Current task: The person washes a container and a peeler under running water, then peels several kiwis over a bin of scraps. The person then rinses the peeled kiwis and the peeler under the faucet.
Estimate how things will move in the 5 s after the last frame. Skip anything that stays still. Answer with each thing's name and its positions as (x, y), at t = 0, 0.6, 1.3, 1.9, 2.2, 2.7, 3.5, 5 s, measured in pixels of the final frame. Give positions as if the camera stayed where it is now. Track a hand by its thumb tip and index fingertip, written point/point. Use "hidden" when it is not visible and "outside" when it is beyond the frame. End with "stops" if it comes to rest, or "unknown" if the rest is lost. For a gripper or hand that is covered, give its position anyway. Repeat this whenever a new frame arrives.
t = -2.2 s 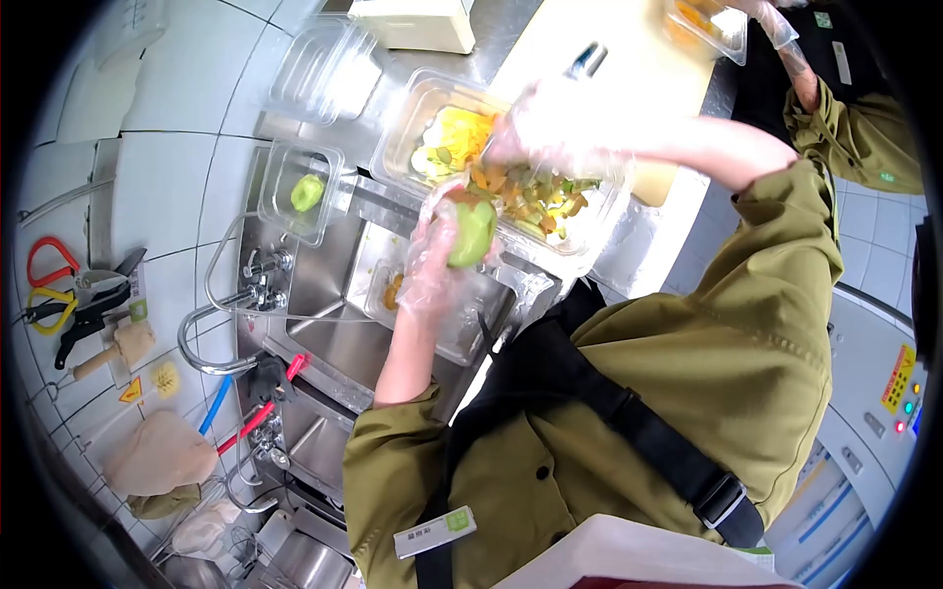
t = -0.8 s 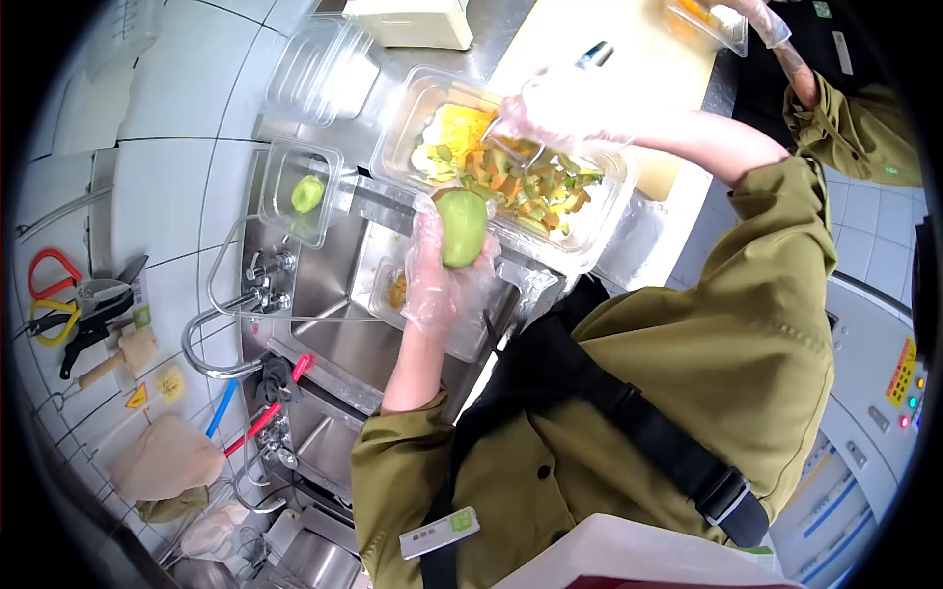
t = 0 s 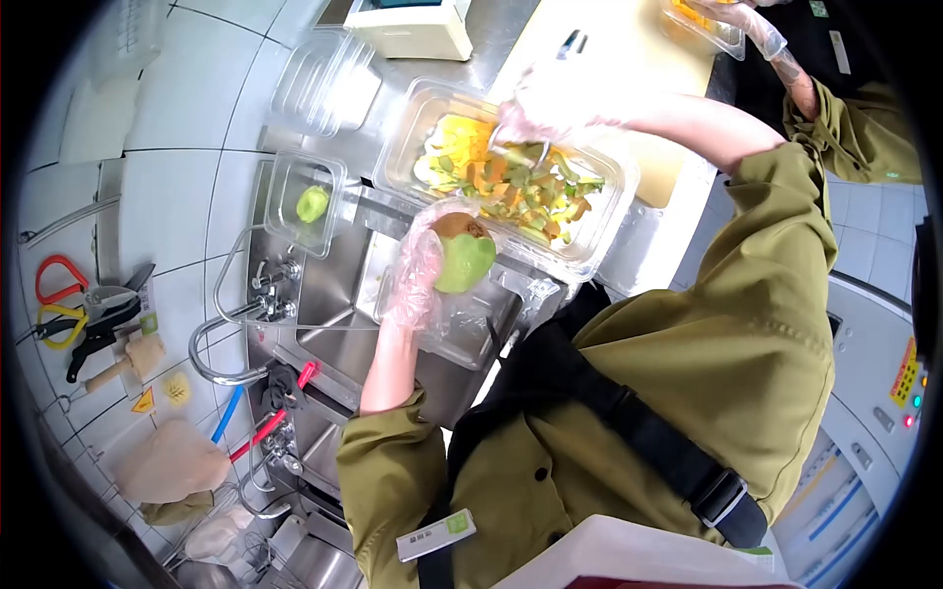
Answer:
kiwi: (463, 252) (452, 249) (446, 236) (481, 243) (484, 244) (480, 222) (467, 215) (442, 209)
metal Y-shaped peeler with dark handle: (539, 115) (534, 121) (537, 170) (526, 208) (527, 218) (524, 195) (528, 172) (503, 170)
left hand: (437, 226)/(447, 201) (466, 260)/(450, 213) (466, 251)/(437, 208) (498, 265)/(486, 220) (509, 261)/(493, 224) (495, 237)/(481, 193) (472, 225)/(467, 184) (425, 199)/(439, 167)
right hand: (493, 135)/(512, 133) (492, 152)/(505, 146) (526, 195)/(525, 191) (522, 246)/(514, 234) (516, 253)/(493, 231) (503, 222)/(486, 204) (508, 199)/(493, 195) (477, 190)/(466, 187)

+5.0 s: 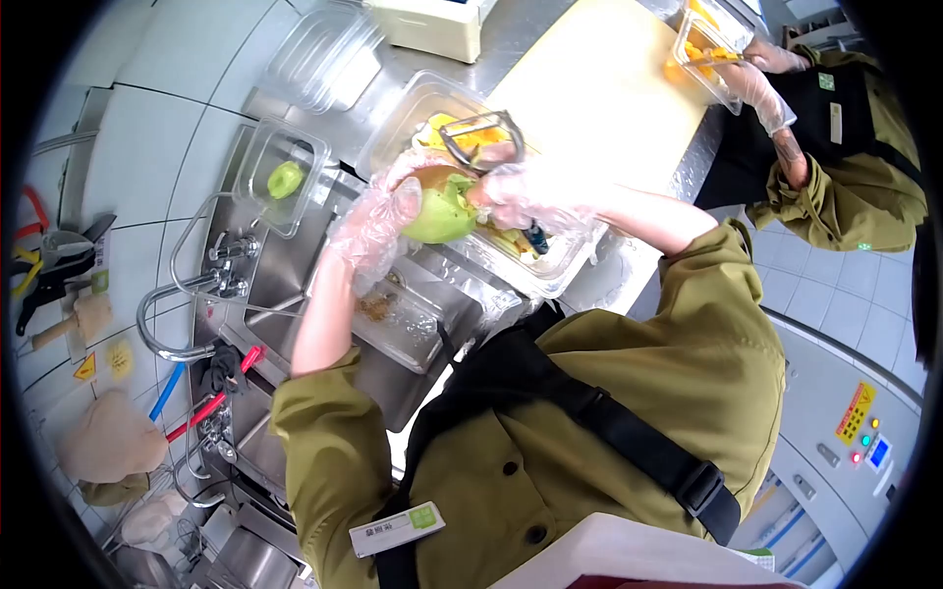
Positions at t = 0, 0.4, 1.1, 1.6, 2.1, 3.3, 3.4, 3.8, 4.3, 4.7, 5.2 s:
kiwi: (438, 205) (440, 194) (426, 224) (473, 234) (436, 236) (450, 238) (440, 240) (441, 236) (434, 231) (428, 233) (444, 237)
metal Y-shaped peeler with dark handle: (502, 177) (501, 176) (534, 223) (528, 208) (524, 193) (504, 230) (506, 205) (525, 193) (527, 181) stops
left hand: (425, 191)/(440, 162) (472, 213)/(449, 163) (381, 209)/(428, 188) (426, 198)/(461, 182) (399, 210)/(430, 201) (411, 214)/(447, 200) (403, 212)/(444, 205) (402, 206)/(442, 205) (400, 204)/(426, 194) (390, 215)/(437, 206) (405, 217)/(439, 201)
right hand: (474, 192)/(461, 187) (477, 184)/(465, 179) (509, 238)/(522, 207) (495, 225)/(498, 208) (501, 223)/(491, 178) (479, 235)/(476, 221) (488, 220)/(485, 204) (485, 202)/(482, 184) (497, 187)/(499, 176) (483, 192)/(498, 176) (485, 201)/(500, 180)

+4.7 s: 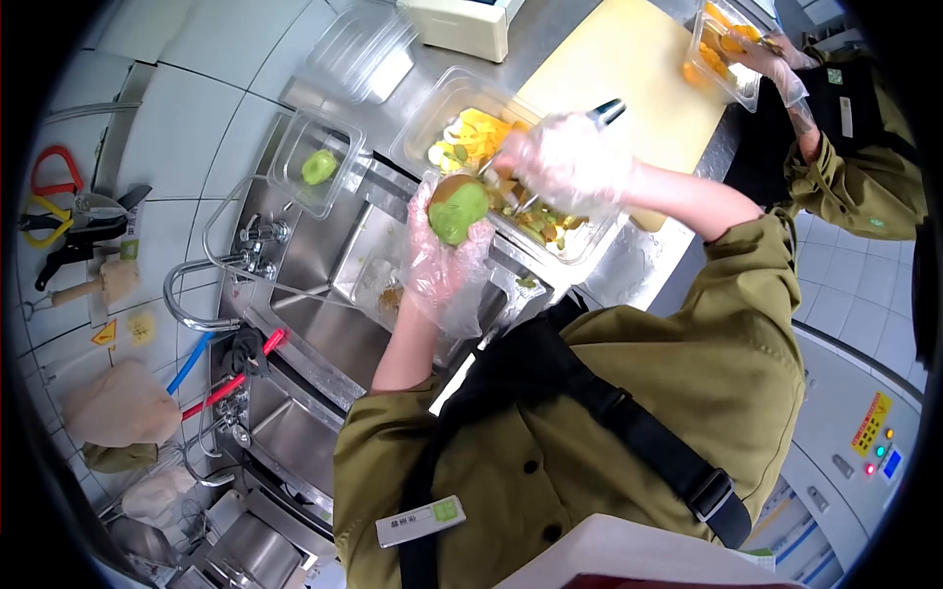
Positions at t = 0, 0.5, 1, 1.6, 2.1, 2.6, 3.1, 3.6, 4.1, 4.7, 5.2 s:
kiwi: (457, 208) (471, 212) (453, 211) (466, 220) (469, 212) (456, 217) (480, 215) (489, 226) (473, 202) (472, 185) (472, 192)
metal Y-shaped peeler with dark handle: (548, 156) (552, 157) (566, 139) (566, 142) (557, 158) (564, 153) (536, 173) (539, 194) (532, 177) (562, 176) (569, 181)
left hand: (421, 190)/(466, 182) (435, 191)/(468, 178) (415, 185)/(452, 177) (438, 193)/(453, 190) (429, 205)/(458, 179) (422, 205)/(443, 190) (468, 203)/(472, 182) (472, 205)/(486, 186) (465, 199)/(476, 179) (429, 168)/(460, 153) (441, 168)/(464, 158)
right hand: (509, 167)/(523, 154) (510, 171)/(524, 154) (523, 145)/(538, 135) (525, 153)/(530, 145) (511, 149)/(520, 150) (522, 150)/(525, 153) (519, 208)/(521, 192) (517, 198)/(520, 193) (508, 198)/(500, 185) (538, 177)/(506, 160) (541, 172)/(530, 168)

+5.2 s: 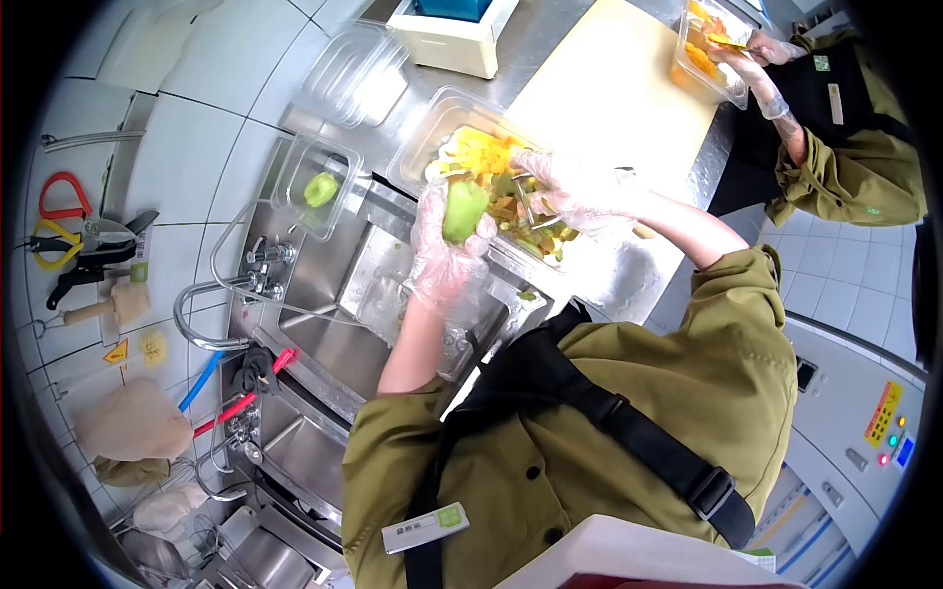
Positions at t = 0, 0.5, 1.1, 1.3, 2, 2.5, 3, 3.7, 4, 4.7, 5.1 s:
kiwi: (464, 209) (454, 210) (470, 211) (470, 210) (460, 206) (477, 221) (492, 225) (477, 209) (484, 216) (473, 209) (487, 209)
metal Y-shaped peeler with dark handle: (557, 193) (565, 189) (529, 188) (529, 193) (531, 176) (531, 147) (549, 141) (541, 168) (521, 181) (536, 175) (535, 183)
left hand: (432, 188)/(455, 177) (462, 206)/(448, 185) (478, 221)/(466, 187) (468, 211)/(472, 184) (435, 183)/(442, 180) (452, 196)/(454, 189) (470, 202)/(471, 194) (467, 194)/(459, 176) (474, 202)/(464, 176) (448, 201)/(449, 176) (455, 199)/(462, 175)
right hand: (529, 186)/(518, 183) (527, 186)/(525, 188) (514, 205)/(506, 196) (507, 200)/(502, 190) (508, 181)/(506, 172) (503, 174)/(505, 160) (515, 165)/(508, 153) (510, 185)/(500, 173) (502, 196)/(505, 185) (513, 202)/(505, 194) (509, 208)/(507, 193)

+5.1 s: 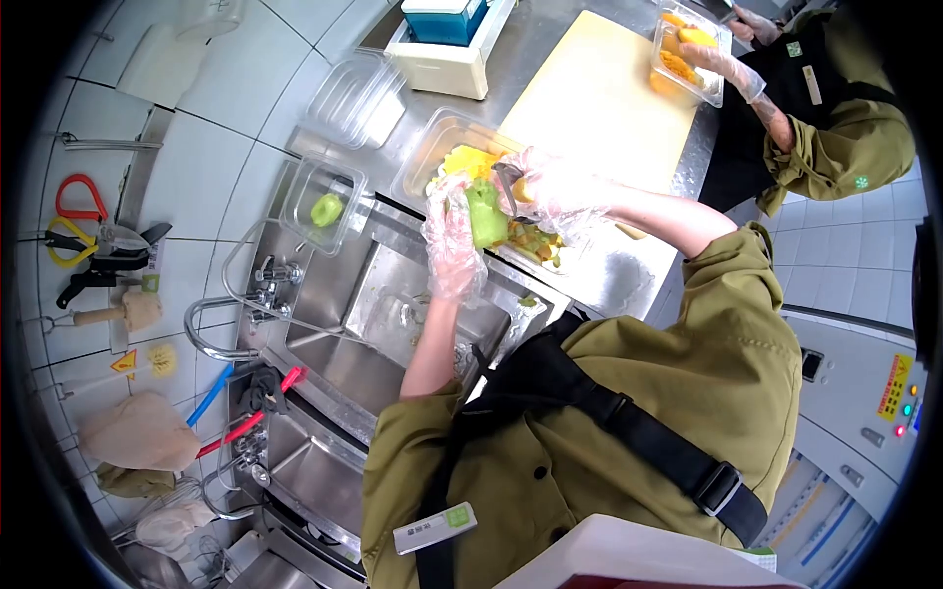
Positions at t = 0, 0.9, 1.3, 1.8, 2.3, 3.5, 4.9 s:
kiwi: (486, 214) (457, 233) (468, 213) (479, 215) (479, 227) (466, 203) (472, 216)
metal Y-shaped peeler with dark handle: (529, 186) (540, 174) (530, 187) (524, 198) (529, 205) (529, 204) (519, 209)
left hand: (457, 205)/(462, 184) (459, 243)/(457, 196) (440, 203)/(448, 183) (462, 206)/(454, 187) (460, 205)/(476, 184) (438, 194)/(443, 184) (430, 196)/(472, 180)
right hand: (506, 209)/(504, 198) (517, 179)/(510, 185) (490, 209)/(490, 203) (493, 215)/(500, 204) (497, 224)/(487, 204) (491, 211)/(492, 207) (499, 218)/(480, 203)

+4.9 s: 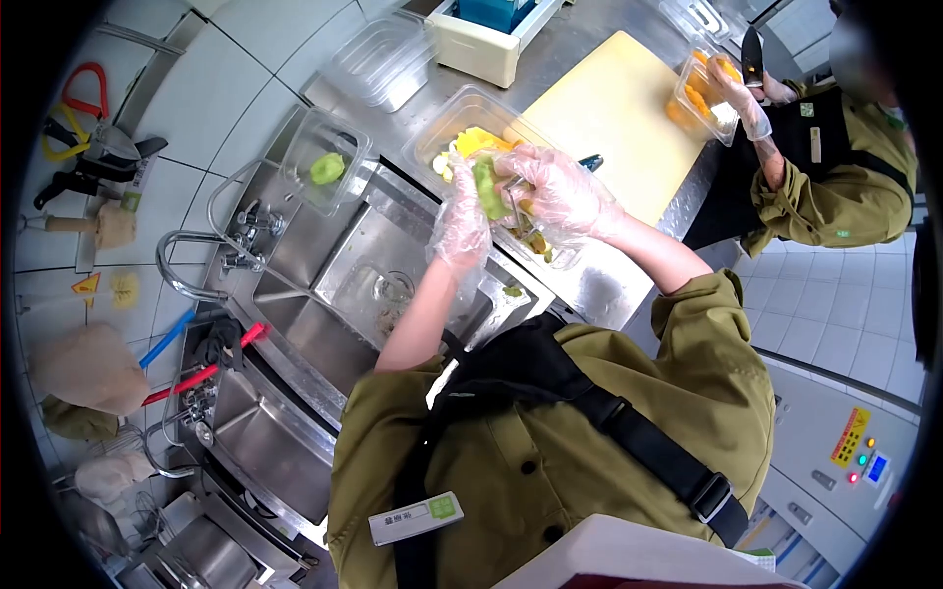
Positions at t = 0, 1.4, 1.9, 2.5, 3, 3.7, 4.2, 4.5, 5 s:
kiwi: (488, 188) (489, 180) (493, 179) (486, 168) (481, 170) (502, 166) (381, 253) (313, 320) (309, 311)
metal Y-shaped peeler with dark handle: (539, 188) (556, 200) (558, 193) (542, 183) (562, 191) (567, 178) (561, 198) (520, 201) (323, 310)
left hand: (453, 158)/(494, 155) (468, 164)/(485, 152) (472, 166)/(478, 149) (480, 164)/(468, 147) (448, 155)/(475, 146) (476, 158)/(487, 144) (363, 229)/(374, 223) (290, 313)/(301, 303) (294, 306)/(299, 299)
right hand: (518, 193)/(503, 175) (536, 204)/(513, 193) (529, 195)/(517, 179) (523, 180)/(514, 172) (541, 182)/(527, 173) (548, 180)/(536, 170) (547, 186)/(535, 174) (507, 195)/(506, 191) (307, 310)/(300, 305)

